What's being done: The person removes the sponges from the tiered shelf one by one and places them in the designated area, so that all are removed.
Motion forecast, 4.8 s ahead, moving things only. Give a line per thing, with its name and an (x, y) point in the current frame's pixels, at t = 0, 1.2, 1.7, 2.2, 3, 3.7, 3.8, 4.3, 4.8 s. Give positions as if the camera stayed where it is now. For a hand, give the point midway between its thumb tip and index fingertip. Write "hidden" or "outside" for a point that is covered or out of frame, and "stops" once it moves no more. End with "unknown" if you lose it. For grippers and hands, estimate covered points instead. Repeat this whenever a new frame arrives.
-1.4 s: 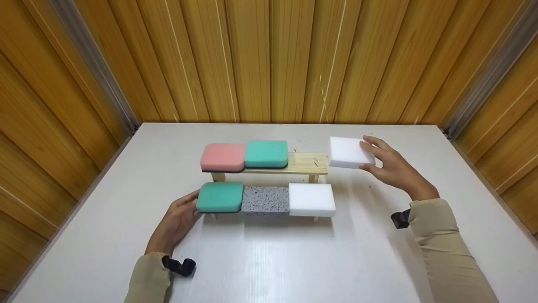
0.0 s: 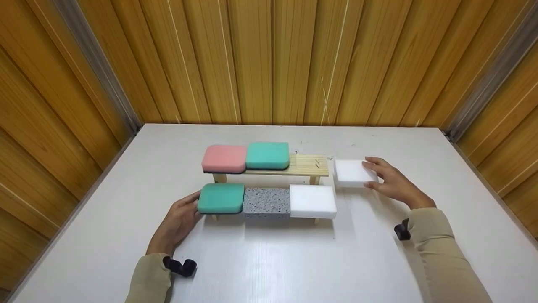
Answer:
right hand: (370, 176) (369, 185) (371, 182) (373, 175) (366, 164) (353, 156) (349, 155) (334, 152) (320, 149)

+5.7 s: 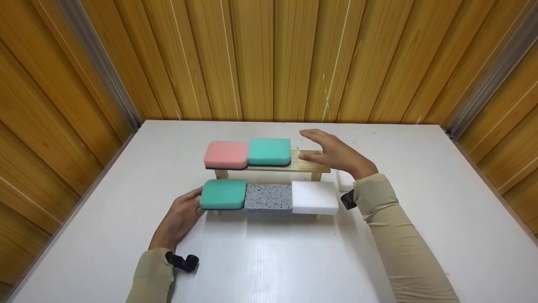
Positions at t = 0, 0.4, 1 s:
right hand: (305, 146) (300, 146) (290, 151)

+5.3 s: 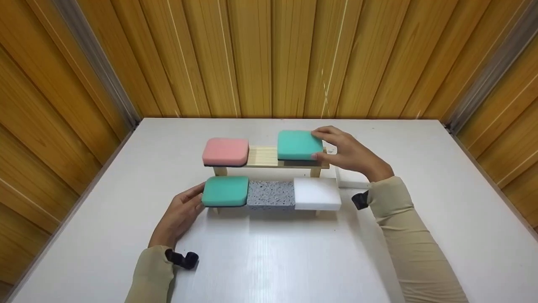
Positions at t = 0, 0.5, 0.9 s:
green sponge with dark scouring pad: (300, 146) (309, 146) (320, 146)
right hand: (317, 148) (326, 149) (338, 150)

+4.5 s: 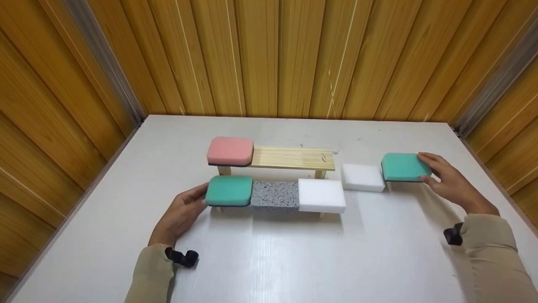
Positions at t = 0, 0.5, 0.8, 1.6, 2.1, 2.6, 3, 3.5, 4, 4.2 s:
green sponge with dark scouring pad: (406, 167) (406, 171) (406, 173) (402, 180) (395, 181) stops
right hand: (423, 168) (423, 170) (423, 173) (416, 182) (414, 181) (408, 172) (395, 164) (372, 153) (344, 144) (332, 141)

